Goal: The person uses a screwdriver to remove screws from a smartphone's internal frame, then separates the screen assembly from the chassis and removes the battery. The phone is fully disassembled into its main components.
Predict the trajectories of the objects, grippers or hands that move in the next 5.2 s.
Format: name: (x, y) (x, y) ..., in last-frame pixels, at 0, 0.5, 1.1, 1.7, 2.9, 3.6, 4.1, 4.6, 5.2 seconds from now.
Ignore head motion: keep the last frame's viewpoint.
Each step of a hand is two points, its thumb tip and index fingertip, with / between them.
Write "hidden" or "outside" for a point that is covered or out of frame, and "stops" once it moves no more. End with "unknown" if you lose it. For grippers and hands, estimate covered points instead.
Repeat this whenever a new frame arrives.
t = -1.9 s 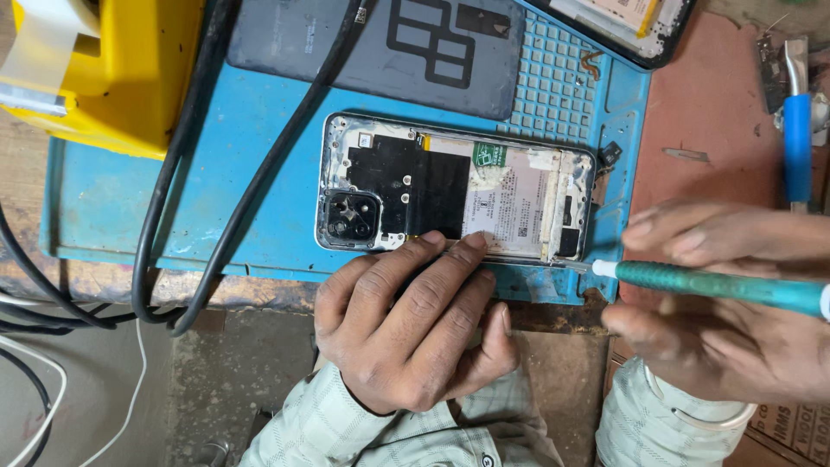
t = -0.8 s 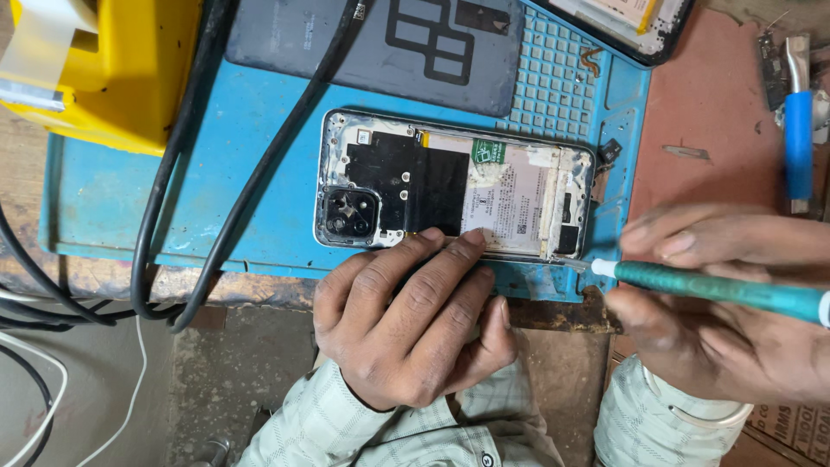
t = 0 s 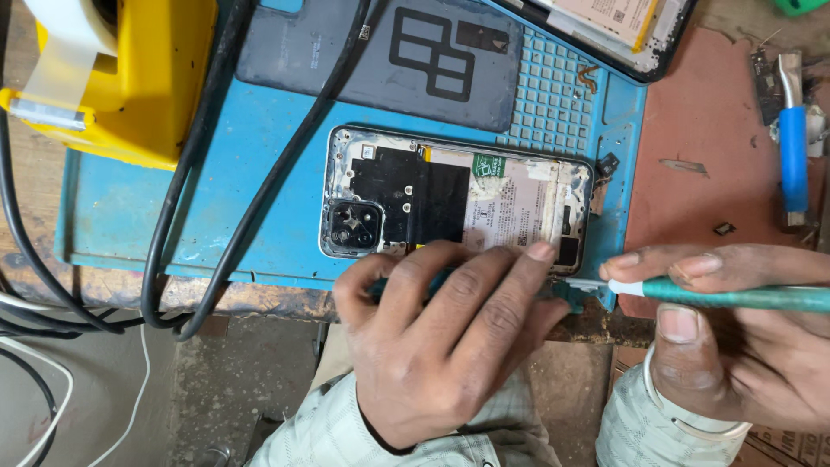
teal precision screwdriver: (733, 297) (801, 267) (757, 229) (783, 241) (783, 233) (752, 242) (797, 202) (767, 202) (745, 198)
opened smartphone with exposed internals: (456, 200) (466, 201) (466, 201) (439, 175) (412, 187) (457, 207) stops
strip of whitish adhesive tape: (550, 210) (550, 210) (550, 210) hidden hidden hidden hidden (613, 116) (539, 317)
left hand: (548, 308)/(533, 248) (439, 117)/(454, 95) (526, 219)/(523, 199) (544, 299)/(525, 277) (538, 277)/(524, 259) (569, 191)/(563, 170) (579, 135)/(557, 121) (600, 104)/(597, 71) (438, 353)/(409, 361)
right hand: (677, 291)/(683, 240) (748, 279)/(791, 255) (692, 242)/outside (731, 232)/(718, 234) (721, 242)/(715, 239) (661, 261)/(826, 224) (702, 227)/outside (687, 222)/outside (673, 224)/outside

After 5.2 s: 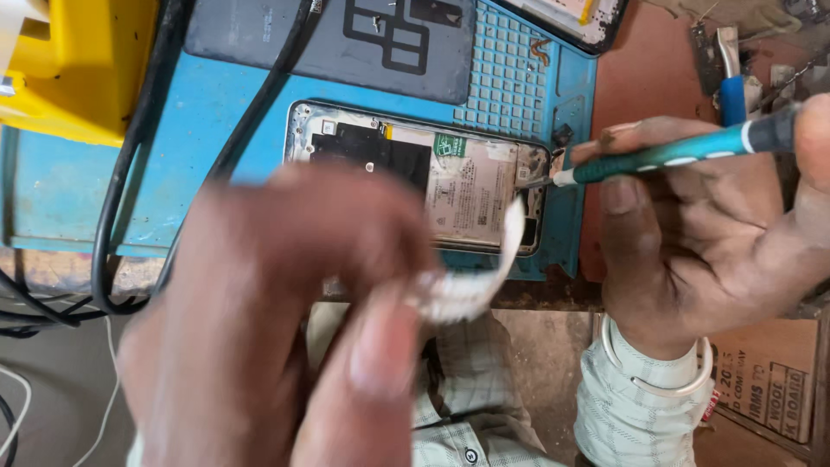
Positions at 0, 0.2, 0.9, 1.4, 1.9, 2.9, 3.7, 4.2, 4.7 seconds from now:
teal precision screwdriver: (668, 156) (660, 175) (660, 167) (656, 160) (654, 172) (652, 162) (652, 174) (667, 167) (667, 163)
strip of whitish adhesive tape: (490, 279) (387, 368) hidden hidden (244, 327) hidden hidden hidden hidden
left hand: (389, 313)/(363, 327) (349, 373)/(347, 368) (147, 337)/(223, 276) (275, 271)/(284, 255) (214, 332)/(244, 315) (213, 337)/(230, 290) (460, 283)/(462, 238) (516, 240)/(498, 176) (520, 232)/(503, 173)
right hand: (612, 188)/outside (608, 195)/(814, 138) (601, 170)/(738, 132) (599, 173)/(677, 148) (587, 170)/(622, 159) (598, 187)/(698, 143) (611, 169)/(666, 143) (628, 169)/(636, 152) (619, 166)/(619, 164)

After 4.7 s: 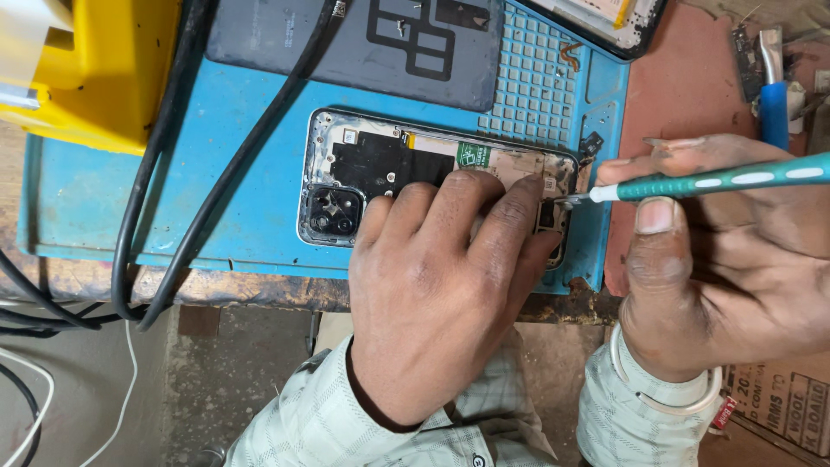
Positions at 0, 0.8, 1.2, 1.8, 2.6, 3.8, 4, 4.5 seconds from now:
teal precision screwdriver: (713, 182) (744, 214) (722, 214) (570, 183) (539, 199) (539, 196) (541, 199) (590, 181)
opened smartphone with exposed internals: (437, 173) (495, 198) (495, 198) (455, 204) (460, 203) (453, 202) (451, 203) (442, 207)
left hand: (545, 246)/(532, 184) (438, 110)/(446, 44) (412, 251)/(289, 98) (407, 292)/(341, 160) (423, 280)/(367, 167) (427, 259)/(391, 188) stops
right hand: (660, 182)/(657, 179) (714, 206)/(698, 204) (692, 212)/(699, 206) (530, 221)/(665, 185) (504, 225)/(696, 127) (499, 227)/(676, 183) (502, 220)/(681, 178) (539, 207)/(788, 135)

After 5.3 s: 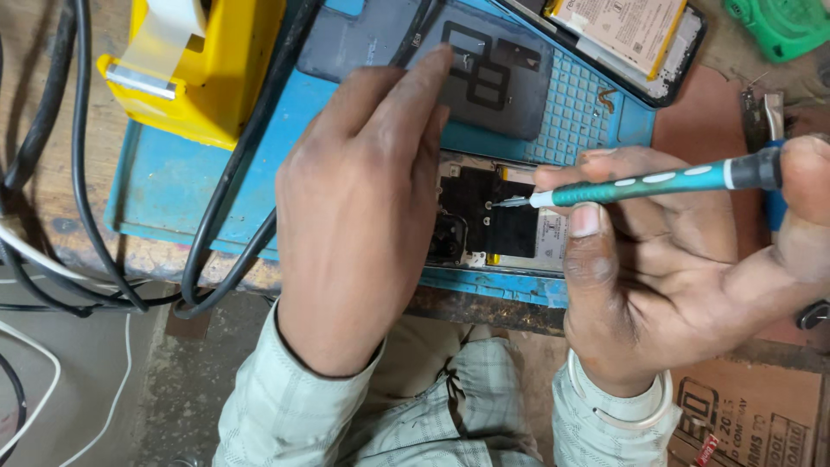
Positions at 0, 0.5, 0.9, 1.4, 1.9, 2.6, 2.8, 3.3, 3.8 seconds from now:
teal precision screwdriver: (642, 185) (607, 192) (618, 172) (615, 179) (623, 181) (637, 177) (660, 182) (654, 182) (662, 187)
left hand: (436, 114)/(444, 40) (448, 200)/(467, 138) (454, 199)/(463, 148) (459, 203)/(468, 145) (457, 203)/(466, 146) (457, 200)/(469, 143) (457, 218)/(478, 155) (480, 242)/(484, 174) (481, 237)/(485, 172)
right hand: (589, 216)/(819, 171) (570, 214)/(822, 156) (554, 201)/(779, 135) (544, 205)/(754, 148) (585, 193)/(792, 142) (591, 201)/(804, 154) (611, 193)/(807, 174) (612, 193)/(801, 164) (640, 197)/(733, 172)

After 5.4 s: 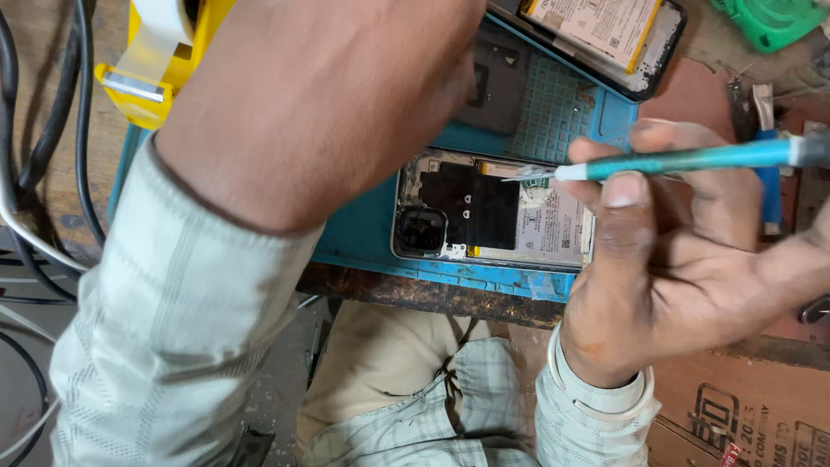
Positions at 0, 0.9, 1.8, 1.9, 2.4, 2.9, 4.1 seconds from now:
teal precision screwdriver: (681, 160) (576, 124) (575, 125) (568, 121) (527, 114) (544, 102) (547, 95)
opened smartphone with exposed internals: (503, 210) (486, 213) (487, 212) (486, 214) (496, 221) stops
left hand: (434, 56)/(447, 19) (460, 268)/(411, 137) (460, 266)/(413, 139) (458, 266)/(414, 139) (457, 273)/(414, 147) (457, 274)/(415, 150) (461, 274)/(420, 152)
right hand: (681, 168)/(678, 152) (594, 119)/(622, 105) (567, 133)/(620, 122) (564, 143)/(619, 131) (537, 51)/(576, 7) (525, 105)/outside (526, 121)/outside

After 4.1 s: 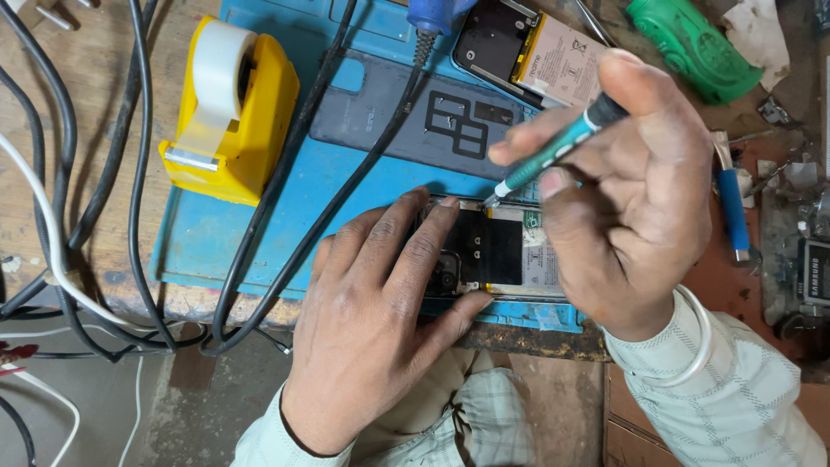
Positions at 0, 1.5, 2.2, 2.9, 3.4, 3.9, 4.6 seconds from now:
teal precision screwdriver: (551, 153) (632, 118) (515, 150) (467, 173) (476, 168) (473, 171) (482, 159)
opened smartphone with exposed internals: (510, 250) (516, 256) (480, 256) (468, 262) (463, 261) (490, 259) (484, 262)
left hand: (482, 300)/(445, 197) (488, 199)/(478, 187) (456, 308)/(386, 187) (461, 311)/(400, 195) (461, 313)/(401, 200) (460, 310)/(407, 201) (464, 306)/(411, 198)
right hand: (533, 172)/(609, 76) (587, 159)/(787, 44) (493, 196)/(598, 109) (461, 205)/(526, 128) (461, 203)/(538, 120) (449, 211)/(523, 122) (467, 199)/(518, 111)

